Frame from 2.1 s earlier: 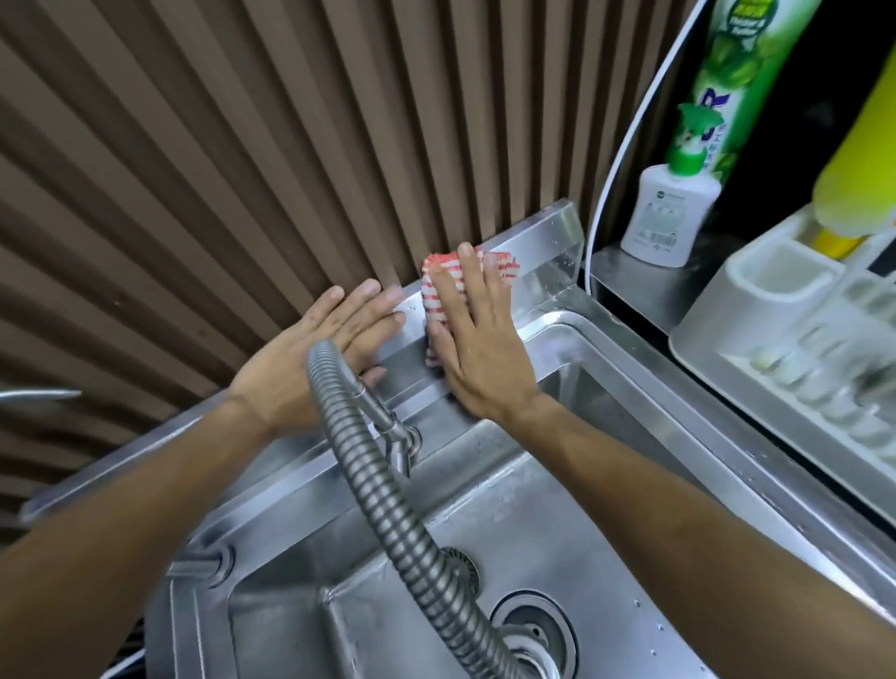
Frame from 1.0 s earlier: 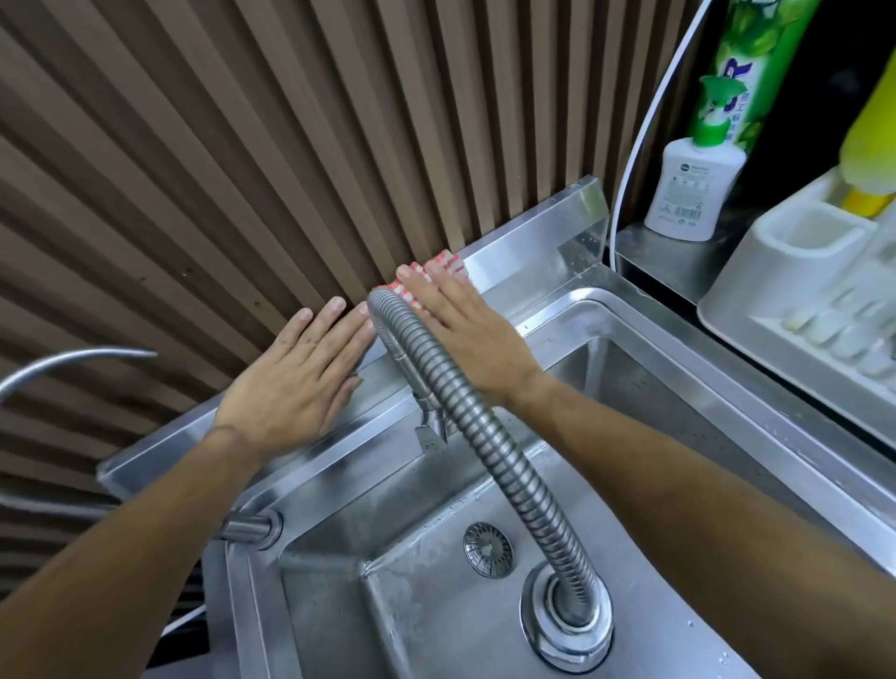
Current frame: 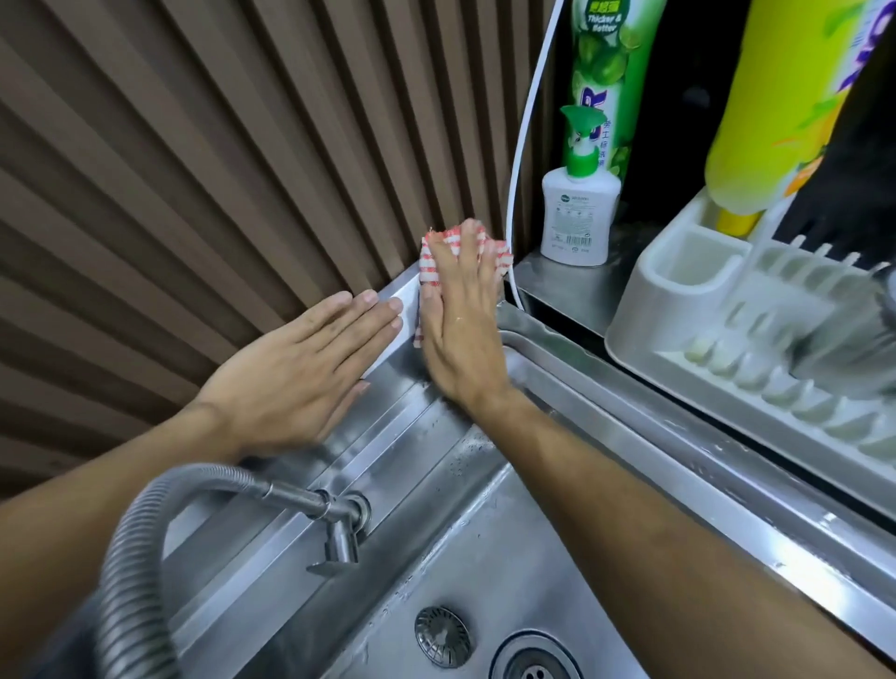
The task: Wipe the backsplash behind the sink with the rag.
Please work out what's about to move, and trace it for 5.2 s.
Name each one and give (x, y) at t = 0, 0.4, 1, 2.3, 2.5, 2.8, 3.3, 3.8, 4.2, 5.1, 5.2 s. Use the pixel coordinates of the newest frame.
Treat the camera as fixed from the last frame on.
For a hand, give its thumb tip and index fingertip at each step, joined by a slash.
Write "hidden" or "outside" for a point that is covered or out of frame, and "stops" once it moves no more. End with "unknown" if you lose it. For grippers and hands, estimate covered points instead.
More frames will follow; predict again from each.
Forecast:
red and white checked rag: (455, 263) (533, 271) (400, 419) (483, 282) (490, 294) (537, 280) (514, 342) (486, 322) (489, 324) (497, 332) (489, 343)
right hand: (436, 281)/(436, 234) (544, 281)/(533, 255) (400, 449)/(400, 401) (469, 293)/(517, 272) (489, 320)/(516, 299) (512, 310)/(537, 276) (480, 363)/(508, 320) (479, 345)/(512, 302) (477, 346)/(515, 299) (481, 355)/(520, 311) (465, 372)/(501, 325)

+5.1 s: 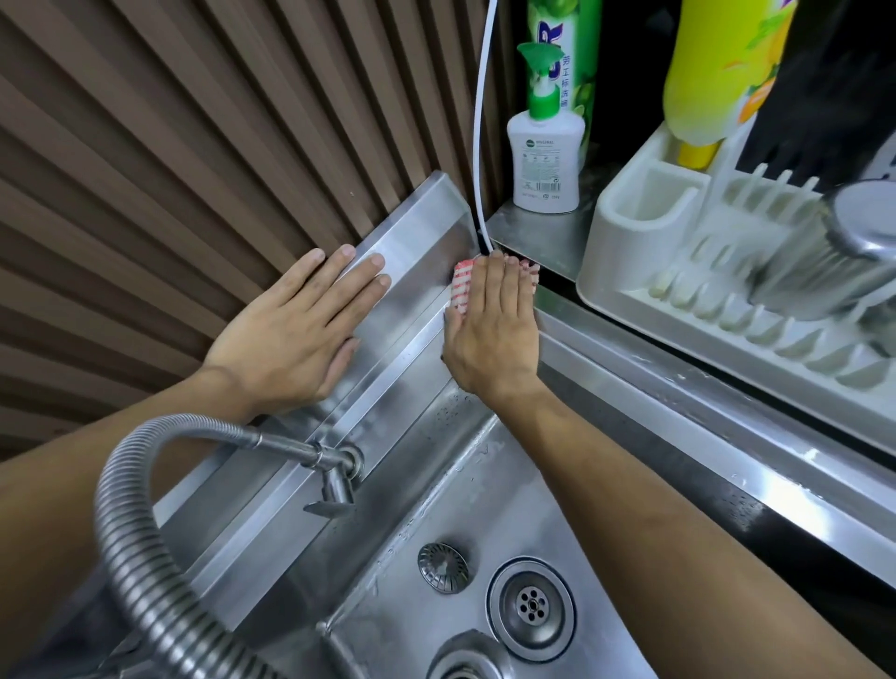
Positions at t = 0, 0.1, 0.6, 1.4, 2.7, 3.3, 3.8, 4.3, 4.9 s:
red and white checked rag: (473, 284) (466, 295) (425, 340) (480, 293) (549, 345) (621, 381) (583, 359) (486, 296) (728, 437)
left hand: (358, 333)/(377, 263) (357, 331)/(377, 263) (356, 332)/(375, 267) (451, 312)/(434, 312) (453, 367)/(445, 322) (453, 368)/(445, 328) (454, 368)/(444, 326) (451, 367)/(449, 326) (486, 357)/(458, 319)
right hand: (459, 308)/(495, 262) (444, 324)/(476, 276) (423, 365)/(437, 310) (471, 325)/(495, 264) (557, 375)/(572, 321) (632, 407)/(656, 346) (618, 403)/(618, 337) (481, 320)/(494, 274) (735, 472)/(777, 411)

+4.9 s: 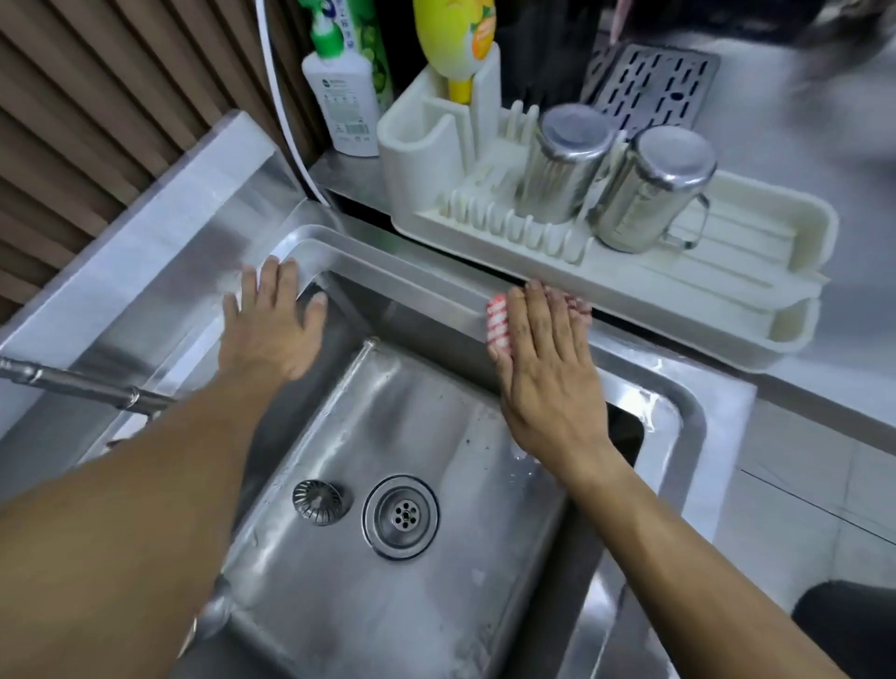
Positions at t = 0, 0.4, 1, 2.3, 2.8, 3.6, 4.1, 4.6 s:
red and white checked rag: (504, 322) (554, 344) (581, 351) (306, 245) (482, 322) (678, 417) (670, 412) (632, 507)
left hand: (313, 290)/(287, 261) (475, 302)/(449, 258) (470, 304)/(453, 258) (295, 288)/(284, 252) (304, 292)/(292, 254) (585, 361)/(598, 316) (590, 365)/(597, 319) (595, 365)/(599, 312)
right hand: (510, 347)/(534, 295) (546, 370)/(586, 316) (568, 382)/(610, 324) (317, 254)/(332, 214) (493, 346)/(503, 294) (683, 436)/(706, 376) (666, 438)/(691, 375) (632, 548)/(628, 466)

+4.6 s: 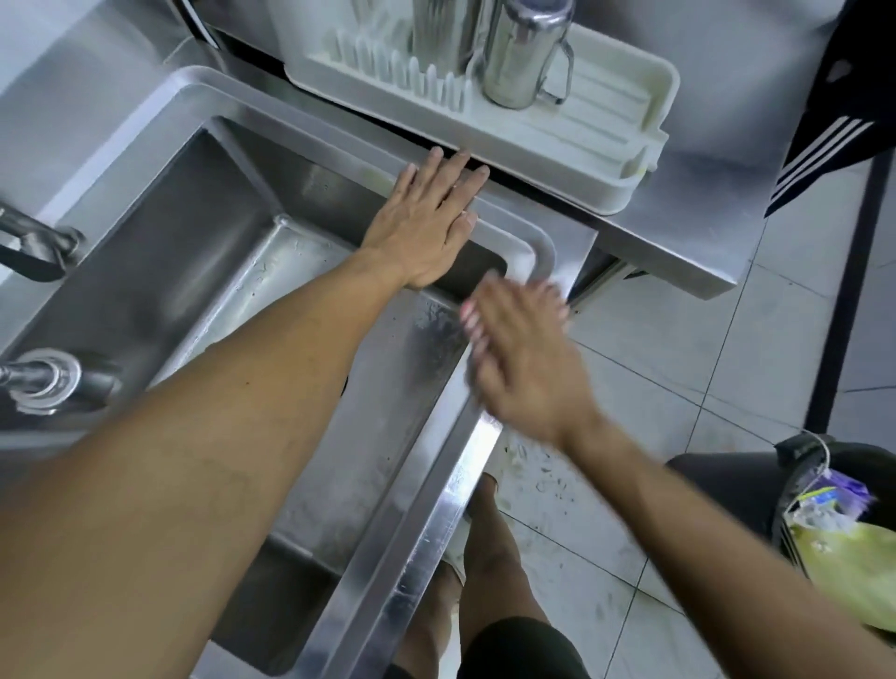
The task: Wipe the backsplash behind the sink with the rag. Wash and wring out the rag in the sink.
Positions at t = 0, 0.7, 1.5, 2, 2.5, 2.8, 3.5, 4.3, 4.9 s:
red and white checked rag: (483, 319) (419, 463) (506, 312) (515, 254) (402, 191) (320, 209) (277, 294) (216, 410) (202, 382)
left hand: (467, 210)/(476, 164) (468, 211)/(474, 165) (467, 213)/(470, 165) (463, 207)/(454, 159) (316, 320)/(318, 297) (147, 448)/(149, 424) outside/(87, 287) (156, 385)/(179, 394) (176, 413)/(159, 388)
right hand: (478, 347)/(486, 290) (444, 482)/(414, 421) (505, 331)/(506, 276) (516, 273)/(506, 220) (412, 240)/(378, 197) (304, 170)/(270, 199) (270, 204)/(235, 268) (169, 368)/(186, 371) (215, 338)/(195, 344)

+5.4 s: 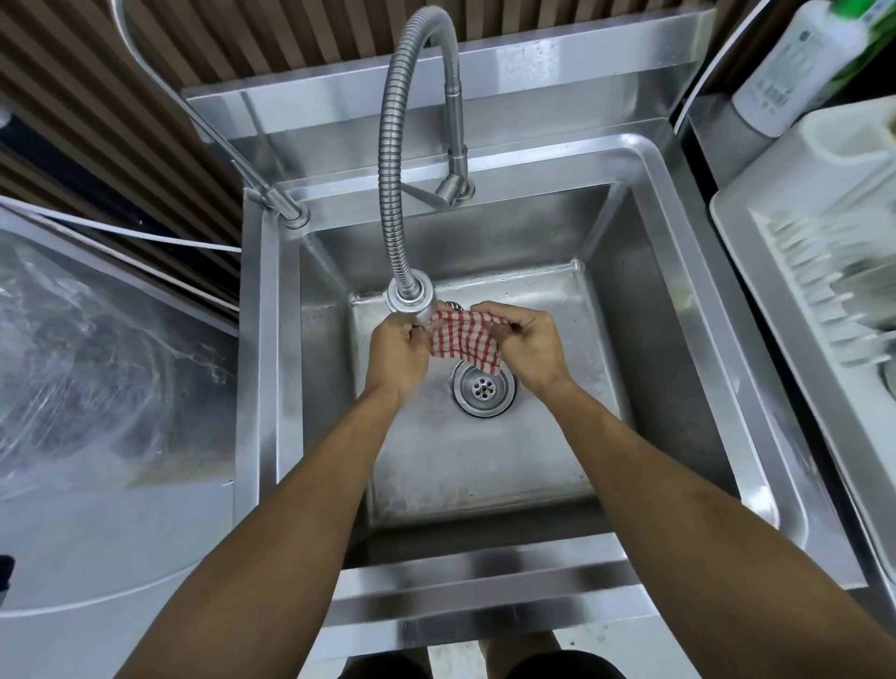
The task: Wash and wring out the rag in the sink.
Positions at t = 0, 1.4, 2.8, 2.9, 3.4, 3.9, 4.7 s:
red and white checked rag: (466, 337) (503, 354) (569, 356) (567, 360) (556, 365) (542, 370) (572, 364)
left hand: (425, 328)/(434, 319) (419, 292)/(420, 277) (520, 301)/(528, 330) (533, 332)/(537, 322) (552, 397)/(545, 394) (508, 335)/(526, 330) (513, 342)/(541, 320)
right hand: (496, 328)/(472, 311) (507, 338)/(509, 349) (618, 345)/(601, 342) (616, 352)/(603, 332) (605, 338)/(590, 299) (511, 412)/(507, 404) (569, 340)/(514, 363)

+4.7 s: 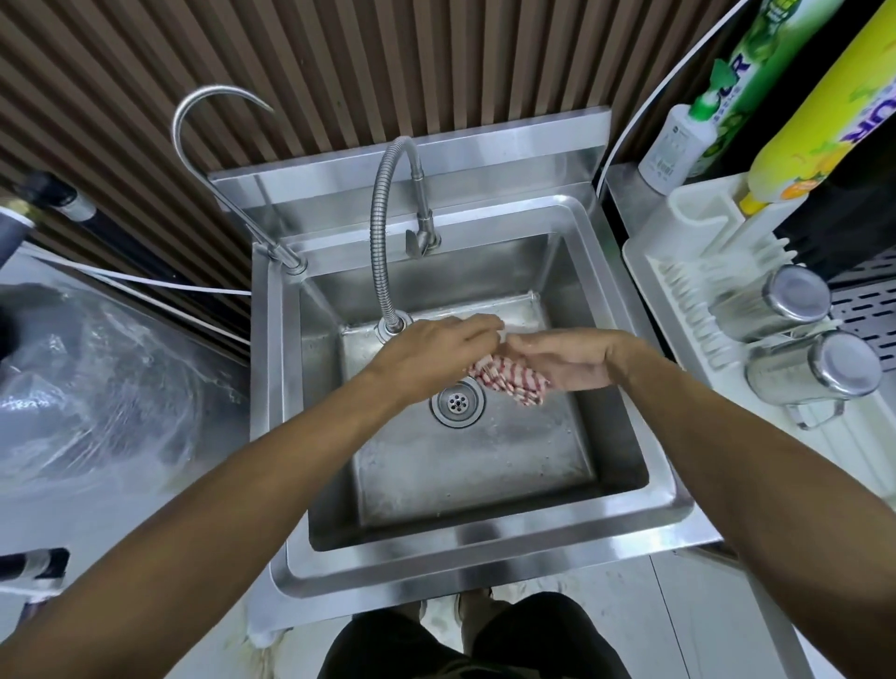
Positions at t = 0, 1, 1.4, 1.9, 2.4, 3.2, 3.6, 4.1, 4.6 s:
red and white checked rag: (507, 375) (475, 389) (508, 392) (484, 373) (477, 380) (486, 372) (481, 358) (493, 313) (480, 329)
left hand: (466, 360)/(485, 344) (490, 413)/(471, 411) (487, 343)/(510, 330) (475, 395)/(457, 390) (476, 400)/(456, 400) (478, 379)/(454, 376) (492, 398)/(469, 382) (507, 355)/(480, 348) (496, 368)/(467, 362)
right hand: (495, 357)/(467, 377) (492, 391)/(484, 374) (490, 395)/(462, 432) (495, 359)/(493, 362) (486, 387)/(493, 377) (494, 390)/(516, 391) (483, 354)/(488, 352) (496, 310)/(512, 309) (488, 325)/(502, 325)

